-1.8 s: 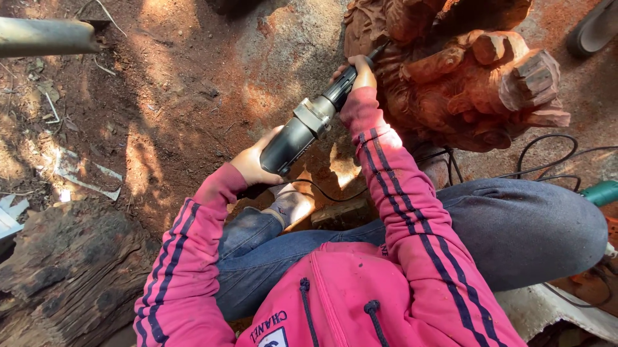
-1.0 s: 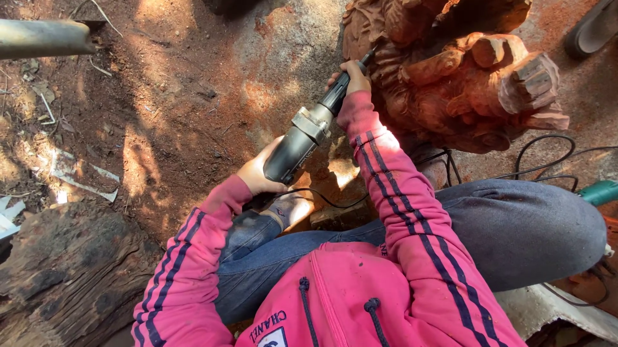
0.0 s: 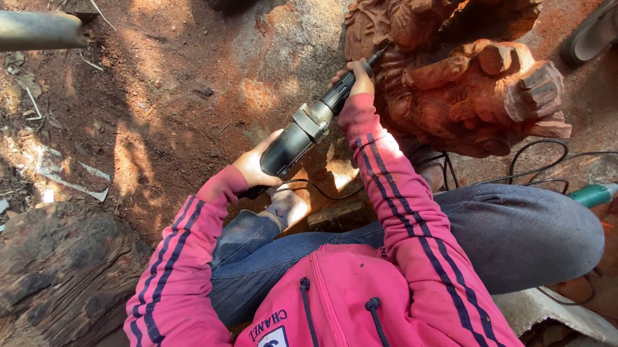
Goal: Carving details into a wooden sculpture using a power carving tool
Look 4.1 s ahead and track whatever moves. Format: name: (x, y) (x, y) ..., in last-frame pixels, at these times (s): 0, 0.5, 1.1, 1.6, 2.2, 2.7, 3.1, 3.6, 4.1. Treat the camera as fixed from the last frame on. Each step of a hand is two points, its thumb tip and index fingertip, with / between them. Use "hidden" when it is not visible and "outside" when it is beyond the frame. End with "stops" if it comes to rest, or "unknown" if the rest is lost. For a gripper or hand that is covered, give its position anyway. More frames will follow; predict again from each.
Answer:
black and silver power carving tool: (308, 124) (309, 149) (336, 185) (345, 188) (341, 125) (350, 96) stops
left hand: (280, 183)/(283, 130) (298, 217)/(284, 169) (317, 281)/(310, 231) (322, 274)/(318, 239) (353, 194)/(319, 155) (353, 162)/(329, 124) (351, 165)/(328, 127) (349, 159)/(326, 120) (355, 162)/(332, 126)
right hand: (348, 64)/(357, 60) (332, 83)/(335, 80) (336, 118)/(326, 109) (347, 116)/(331, 107) (326, 62)/(339, 48) (342, 31)/(354, 30) (344, 36)/(353, 36) (345, 31)/(355, 31) (341, 35)/(354, 33)

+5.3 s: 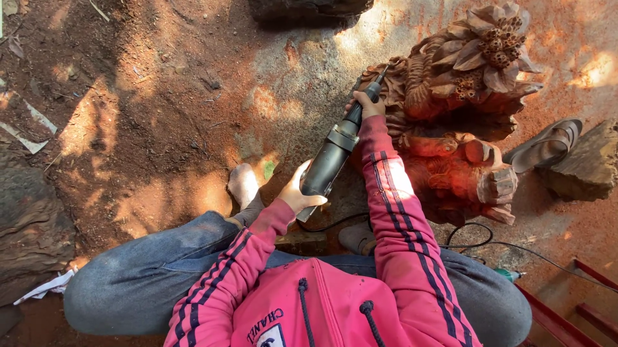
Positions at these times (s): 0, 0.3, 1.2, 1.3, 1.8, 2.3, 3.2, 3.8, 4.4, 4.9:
left hand: (335, 200)/(320, 162) (335, 196)/(320, 158) (321, 189)/(310, 143) (320, 187)/(309, 140) (328, 187)/(315, 142) (324, 200)/(309, 158) (329, 201)/(315, 161) (326, 204)/(313, 163) (328, 201)/(314, 163) (321, 201)/(311, 159)
right hand: (349, 93)/(358, 95) (350, 90)/(358, 93) (359, 86)/(361, 90) (359, 84)/(361, 87) (361, 84)/(363, 88) (353, 92)/(358, 94) (353, 95)/(360, 97) (351, 98)/(360, 99) (351, 98)/(360, 99) (358, 99)/(365, 100)

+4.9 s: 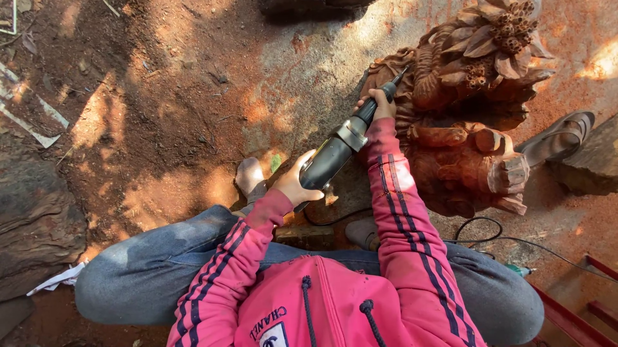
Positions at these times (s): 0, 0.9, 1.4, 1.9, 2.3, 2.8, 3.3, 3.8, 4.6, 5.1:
black and silver power carving tool: (350, 138) (356, 135) (356, 128) (352, 130) (350, 133) (352, 148) (353, 151) (353, 150) (348, 165) (343, 172)
left hand: (328, 193)/(317, 151) (331, 190)/(321, 147) (329, 184)/(319, 139) (321, 184)/(313, 143) (319, 187)/(312, 146) (323, 205)/(316, 161) (325, 208)/(317, 166) (327, 207)/(317, 166) (321, 223)/(312, 180) (325, 229)/(312, 186)
right hand: (365, 91)/(371, 93) (374, 87)/(372, 93) (377, 84)/(376, 88) (371, 85)/(370, 92) (369, 88)/(370, 95) (372, 99)/(378, 101) (371, 103)/(379, 103) (369, 101)/(373, 105) (366, 116)/(375, 114) (357, 120)/(366, 119)

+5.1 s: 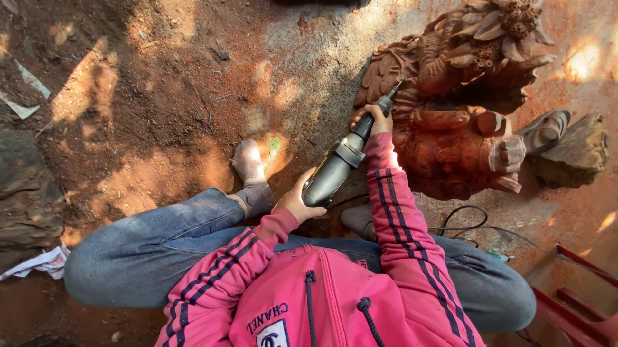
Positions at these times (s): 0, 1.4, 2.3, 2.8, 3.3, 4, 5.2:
black and silver power carving tool: (347, 154) (337, 148) (340, 146) (328, 160) (323, 182) (336, 184) (367, 115)
left hand: (329, 209)/(316, 167) (323, 205)/(312, 156) (328, 203)/(314, 155) (310, 226)/(295, 175) (276, 269)/(277, 230) (278, 265)/(287, 240) (346, 174)/(329, 127)
right hand: (361, 105)/(369, 105) (358, 99)/(361, 102) (358, 99)/(360, 102) (348, 111)/(349, 113) (343, 125)/(339, 115) (364, 126)/(353, 114) (385, 55)/(385, 57)

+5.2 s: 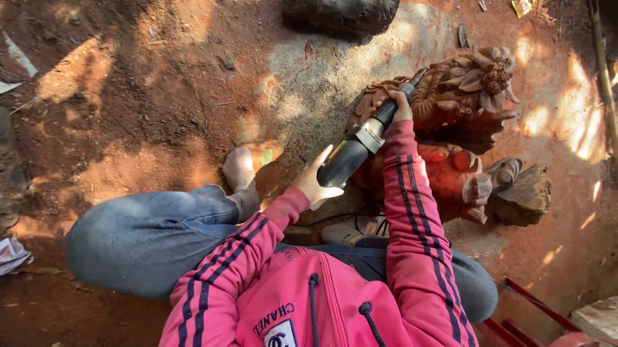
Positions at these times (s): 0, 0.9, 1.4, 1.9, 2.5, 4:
black and silver power carving tool: (366, 141) (367, 131) (367, 131) (366, 132) (367, 128) (364, 133)
left hand: (345, 191)/(333, 146) (348, 176)/(340, 140) (347, 175)/(339, 138) stops

